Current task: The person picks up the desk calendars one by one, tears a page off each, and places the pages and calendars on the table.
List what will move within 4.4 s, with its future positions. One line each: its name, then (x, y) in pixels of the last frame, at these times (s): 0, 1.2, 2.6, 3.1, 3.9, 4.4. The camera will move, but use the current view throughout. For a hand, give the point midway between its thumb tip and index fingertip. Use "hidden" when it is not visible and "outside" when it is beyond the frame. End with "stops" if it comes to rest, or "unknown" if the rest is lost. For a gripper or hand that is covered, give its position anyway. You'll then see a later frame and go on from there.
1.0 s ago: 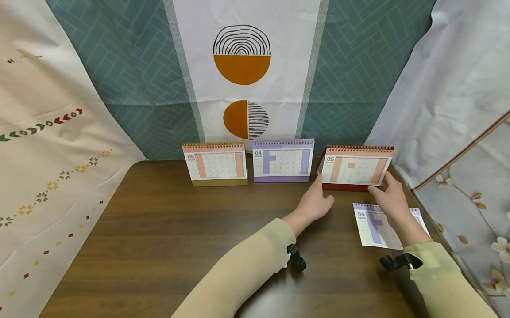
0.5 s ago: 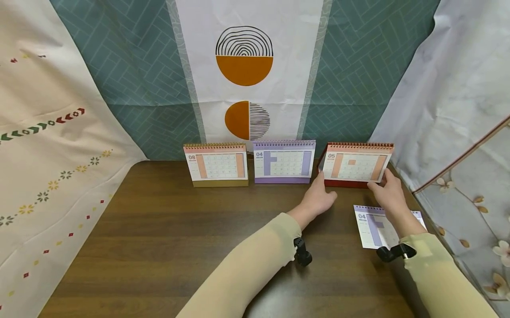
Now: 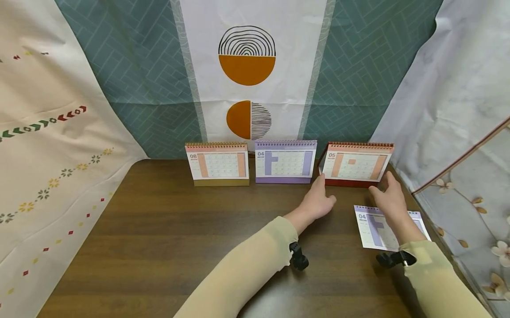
desk calendar with purple base: (285, 163) (285, 163) (285, 164) (285, 168) (281, 173) (277, 175)
purple April calendar page: (285, 160) (285, 160) (285, 162) (285, 165) (281, 170) (277, 170)
left hand: (326, 184) (270, 176) (257, 174) (258, 177) (251, 181) (246, 185)
right hand: (380, 178) (331, 178) (306, 175) (308, 177) (308, 183) (306, 183)

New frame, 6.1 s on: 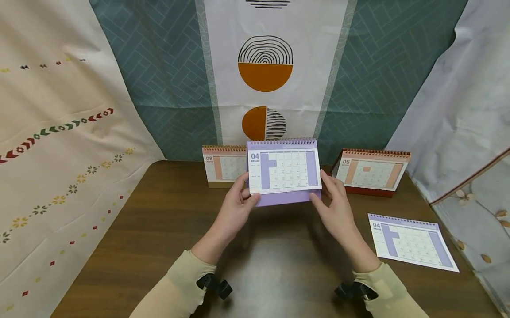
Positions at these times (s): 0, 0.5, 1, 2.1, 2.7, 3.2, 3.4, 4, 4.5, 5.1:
purple April calendar page: (284, 168) (284, 170) (285, 172) (284, 169) (284, 171) (284, 172) (283, 171) (280, 166) (286, 157) (290, 156)
left hand: (256, 184) (255, 185) (256, 188) (255, 189) (256, 189) (256, 188) (255, 187) (254, 190) (255, 192) (257, 194)
right hand: (314, 183) (313, 182) (311, 183) (278, 188) (262, 190) (264, 188) (264, 187) (281, 169) (295, 148) (301, 140)

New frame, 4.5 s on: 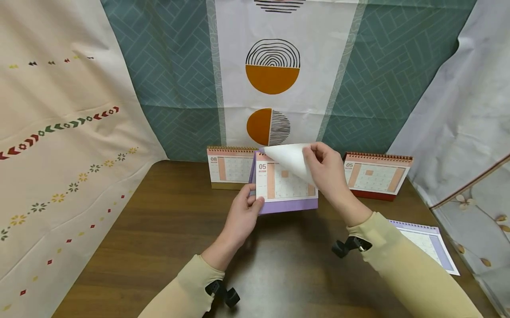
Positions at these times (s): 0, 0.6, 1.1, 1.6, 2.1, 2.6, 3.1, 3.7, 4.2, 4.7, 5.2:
desk calendar with purple base: (286, 181) (288, 183) (289, 184) (288, 184) (291, 185) (291, 186) (293, 186) (293, 185) (304, 190) (284, 184) (291, 185)
purple April calendar page: (293, 159) (297, 158) (297, 158) (299, 159) (323, 156) (345, 151) (356, 149) (370, 146) (383, 152) (429, 152) (423, 173)
left hand: (261, 194) (263, 195) (263, 195) (262, 194) (264, 197) (264, 197) (264, 196) (262, 195) (271, 200) (256, 195) (259, 196)
right hand: (302, 150) (307, 142) (308, 143) (312, 142) (339, 133) (364, 128) (378, 126) (395, 127) (410, 127) (467, 135) (453, 149)

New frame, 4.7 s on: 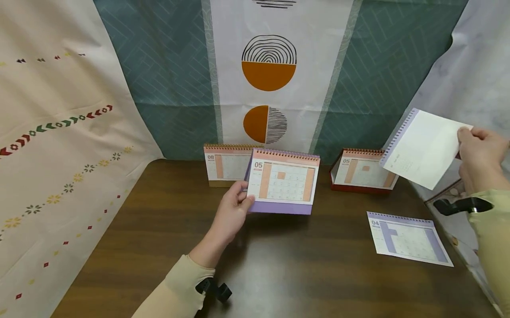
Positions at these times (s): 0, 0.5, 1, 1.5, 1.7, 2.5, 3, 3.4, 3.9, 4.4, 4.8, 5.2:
purple April calendar page: (424, 148) (418, 168) (427, 187) (426, 190) (418, 196) (389, 212) (406, 226) (409, 230) (410, 230) (415, 234) stops
right hand: (461, 130) (447, 144) (442, 157) (431, 175) (423, 180) (393, 215) (389, 240) (386, 247) (381, 236) (357, 215) (331, 202) (318, 200)

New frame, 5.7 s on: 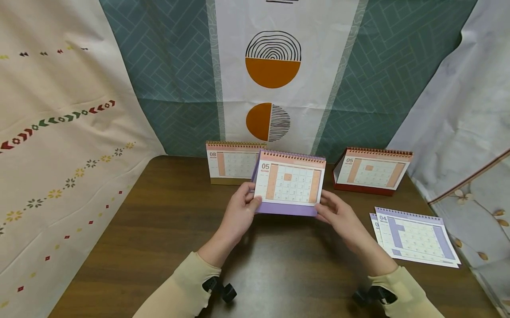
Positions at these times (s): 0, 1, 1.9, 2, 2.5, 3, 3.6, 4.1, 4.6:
desk calendar with purple base: (289, 183) (303, 182) (304, 177) (305, 176) (305, 174) (305, 171) stops
left hand: (259, 193) (274, 192) (274, 184) (274, 182) (273, 180) (272, 178) (272, 173) (273, 173) (275, 177)
right hand: (315, 198) (327, 197) (326, 188) (326, 186) (324, 183) (324, 181) (324, 179) (326, 180) (325, 184)

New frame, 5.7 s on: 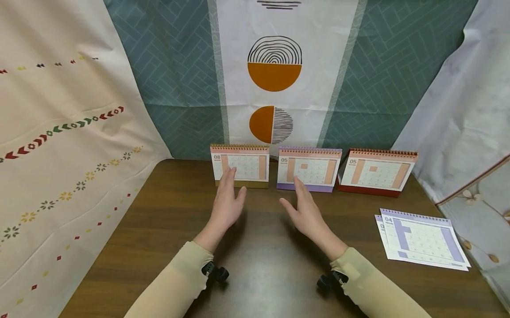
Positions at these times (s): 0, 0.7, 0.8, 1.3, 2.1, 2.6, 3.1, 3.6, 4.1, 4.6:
desk calendar with tan base: (241, 166) (241, 166) (241, 166) (241, 166) (241, 170) (244, 173) (246, 174) (254, 170) (256, 165) (256, 165)
left hand: (238, 177) (218, 172) (216, 171) (214, 170) (216, 175) (218, 180) (220, 181) (227, 181) stops
right hand: (286, 188) (268, 183) (266, 183) (263, 181) (262, 183) (266, 184) (271, 186) (280, 180) (285, 176) (285, 174)

